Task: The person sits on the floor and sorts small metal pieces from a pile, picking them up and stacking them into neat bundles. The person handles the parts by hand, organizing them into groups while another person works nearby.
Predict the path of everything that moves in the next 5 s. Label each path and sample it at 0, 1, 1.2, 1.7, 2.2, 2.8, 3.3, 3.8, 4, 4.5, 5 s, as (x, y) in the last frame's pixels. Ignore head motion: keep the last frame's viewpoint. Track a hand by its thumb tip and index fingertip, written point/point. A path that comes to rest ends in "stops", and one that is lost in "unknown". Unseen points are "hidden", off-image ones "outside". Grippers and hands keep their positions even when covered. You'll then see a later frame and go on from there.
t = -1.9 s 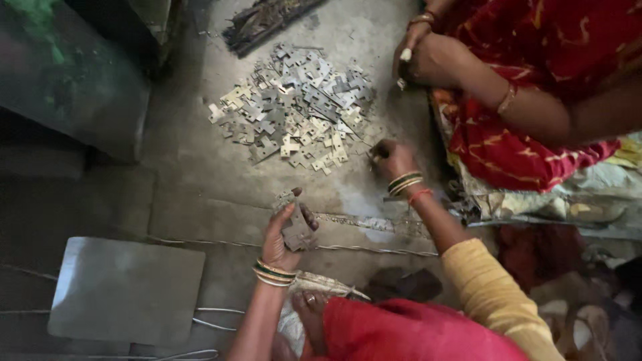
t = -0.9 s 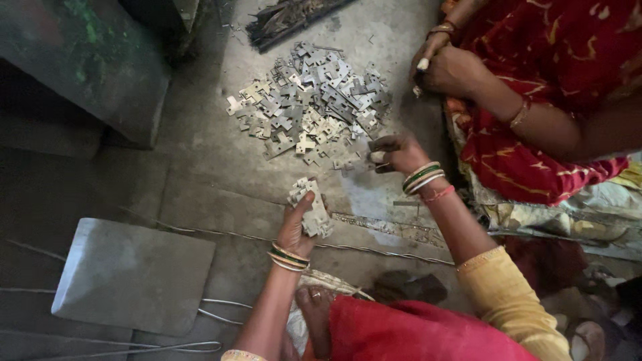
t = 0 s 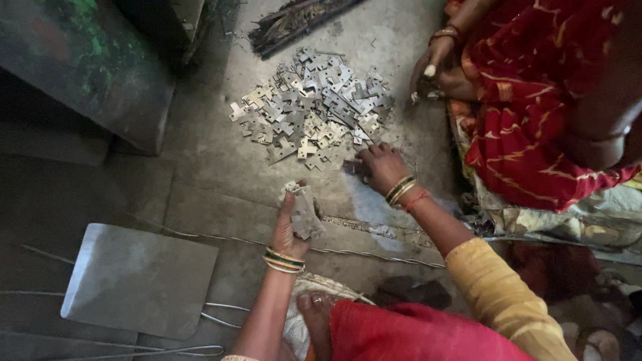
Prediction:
notched metal plate: hidden hidden hidden hidden hidden hidden (365, 127) (367, 150) (366, 162) (373, 166) (375, 176)
left hand: (290, 194)/(303, 182) (298, 204)/(302, 189) (290, 203)/(300, 188) (295, 201)/(306, 186) (307, 198)/(313, 186) (292, 207)/(300, 202) (298, 198)/(310, 186) (306, 201)/(311, 195) stops
right hand: (367, 174)/(363, 158) (338, 183)/(333, 171) (366, 172)/(367, 171) (381, 149)/(383, 143) (352, 170)/(348, 156) (353, 160)/(341, 149) (355, 149)/(366, 142) (362, 171)/(373, 161) (373, 177)/(381, 165) (370, 172)/(380, 159) (382, 177)/(380, 168)

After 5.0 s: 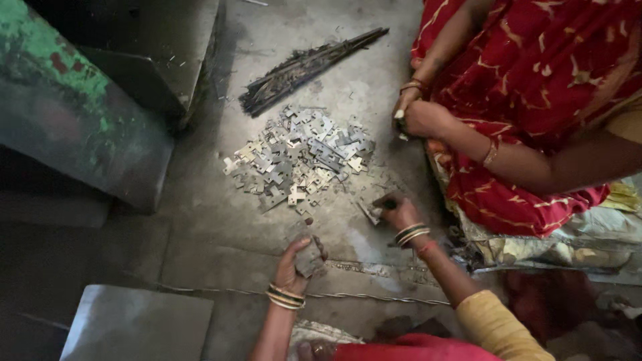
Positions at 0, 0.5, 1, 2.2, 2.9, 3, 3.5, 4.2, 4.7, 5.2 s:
notched metal plate: (369, 212) (320, 232) (315, 261) hidden hidden hidden hidden hidden hidden hidden
notched metal plate: hidden hidden hidden hidden (354, 182) (360, 184) (310, 242) hidden hidden hidden
left hand: (306, 240)/(311, 237) (303, 238)/(327, 239) (309, 236)/(316, 228) (299, 245)/(301, 239) (294, 244)/(299, 233) (301, 242)/(305, 237) (295, 238)/(308, 233) (302, 245)/(312, 236) (306, 251)/(309, 235) (305, 248)/(312, 244)
right hand: (376, 211)/(373, 203) (333, 228)/(313, 221) (363, 150)/(357, 131) (393, 161)/(402, 139) (363, 187)/(363, 179) (365, 191)/(363, 182) (331, 253)/(330, 245) (366, 213)/(356, 197) (376, 213)/(366, 200) (379, 217)/(368, 199)

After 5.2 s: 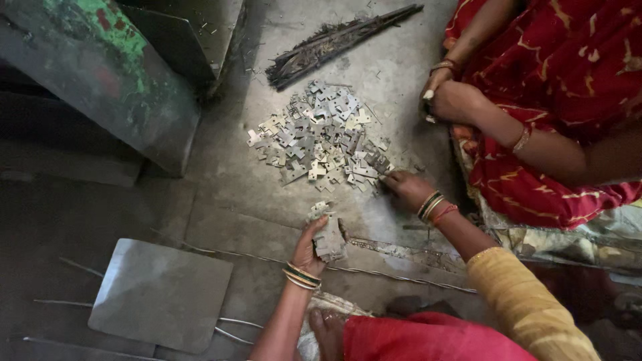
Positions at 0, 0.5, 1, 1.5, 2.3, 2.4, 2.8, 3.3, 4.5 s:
stack of notched metal plates: (327, 234) (320, 235) (323, 235) (311, 237) (320, 234) (320, 234) (312, 238) (316, 240) (314, 247)
notched metal plate: hidden (380, 192) (346, 226) hidden hidden hidden hidden hidden hidden
notched metal plate: hidden hidden hidden (370, 161) (363, 204) (353, 216) hidden hidden hidden
left hand: (322, 221)/(328, 217) (321, 225)/(321, 206) (318, 225)/(317, 212) (306, 225)/(310, 210) (315, 222)/(316, 211) (314, 224)/(315, 209) (310, 227)/(314, 218) (314, 230)/(315, 220) (308, 236)/(313, 229)
right hand: (393, 197)/(384, 180) (391, 186)/(384, 176) (358, 222)/(349, 209) (379, 170)/(381, 161) (370, 201)/(365, 193) (361, 213)/(355, 203) (376, 190)/(374, 180) (379, 168)/(379, 159) (393, 176)/(405, 162)

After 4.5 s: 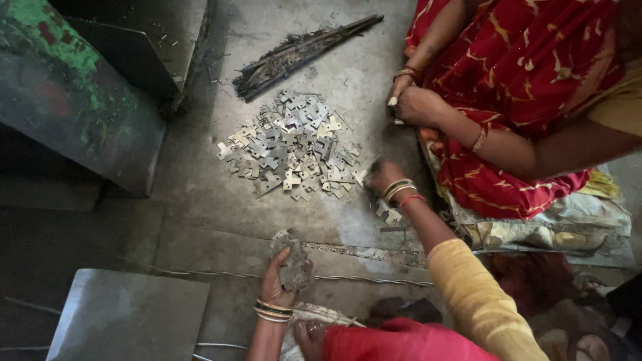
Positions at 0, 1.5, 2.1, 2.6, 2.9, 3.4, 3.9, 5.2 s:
stack of notched metal plates: (293, 262) (288, 273) (281, 274) (282, 271) (283, 265) (289, 256) (295, 251) (290, 249)
notched metal plate: hidden hidden hidden (371, 172) (366, 191) (374, 194) (329, 211) hidden
left hand: (286, 251)/(290, 243) (281, 262)/(287, 256) (271, 263)/(281, 258) (268, 256)/(279, 247) (271, 253)/(279, 243) (281, 248)/(286, 241) (287, 239)/(286, 227) (285, 238)/(291, 229)
right hand: (368, 183)/(379, 169) (370, 185)/(378, 175) (363, 187)/(376, 168) (373, 179)/(380, 173) (371, 199)/(375, 193) (384, 189)/(385, 186) (349, 219)/(341, 210) (356, 179)/(352, 168)

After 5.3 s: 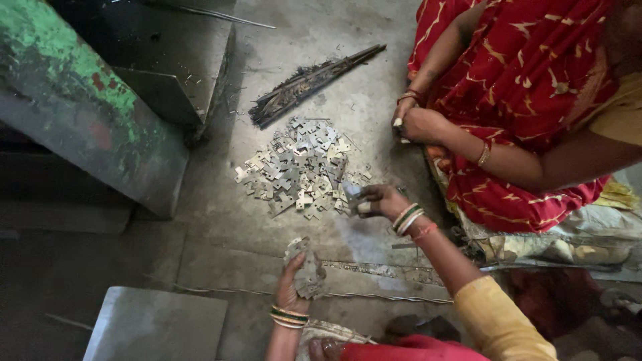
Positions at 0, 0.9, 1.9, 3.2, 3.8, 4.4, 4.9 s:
notched metal plate: (354, 200) (322, 247) hidden hidden hidden hidden hidden
right hand: (362, 206)/(356, 193) (341, 241)/(331, 232) (353, 205)/(357, 196) (355, 208)/(357, 198) (365, 204)/(359, 193) (352, 200)/(337, 195) (374, 205)/(371, 193)

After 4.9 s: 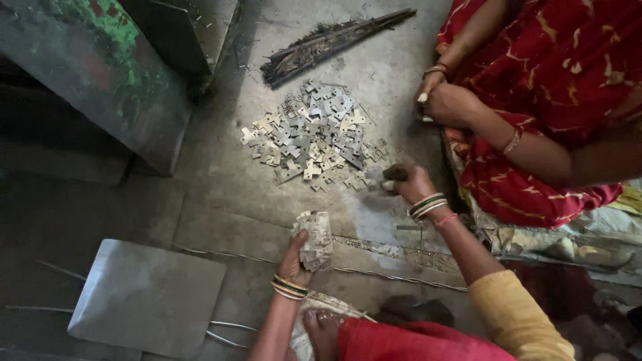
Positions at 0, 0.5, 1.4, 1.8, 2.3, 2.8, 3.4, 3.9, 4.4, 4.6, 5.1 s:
notched metal plate: (379, 185) (334, 210) (312, 240) hidden hidden hidden hidden hidden hidden hidden hidden
notched metal plate: hidden hidden (371, 183) (389, 174) (326, 219) hidden hidden hidden hidden hidden hidden
right hand: (387, 186)/(386, 173) (347, 216)/(343, 205) (377, 193)/(372, 178) (399, 173)/(399, 163) (344, 212)/(334, 198) (328, 211)/(326, 200) (324, 241)/(326, 210) (326, 241)/(331, 220) (325, 243)/(331, 219) (327, 252)/(338, 226) (329, 257)/(342, 236)

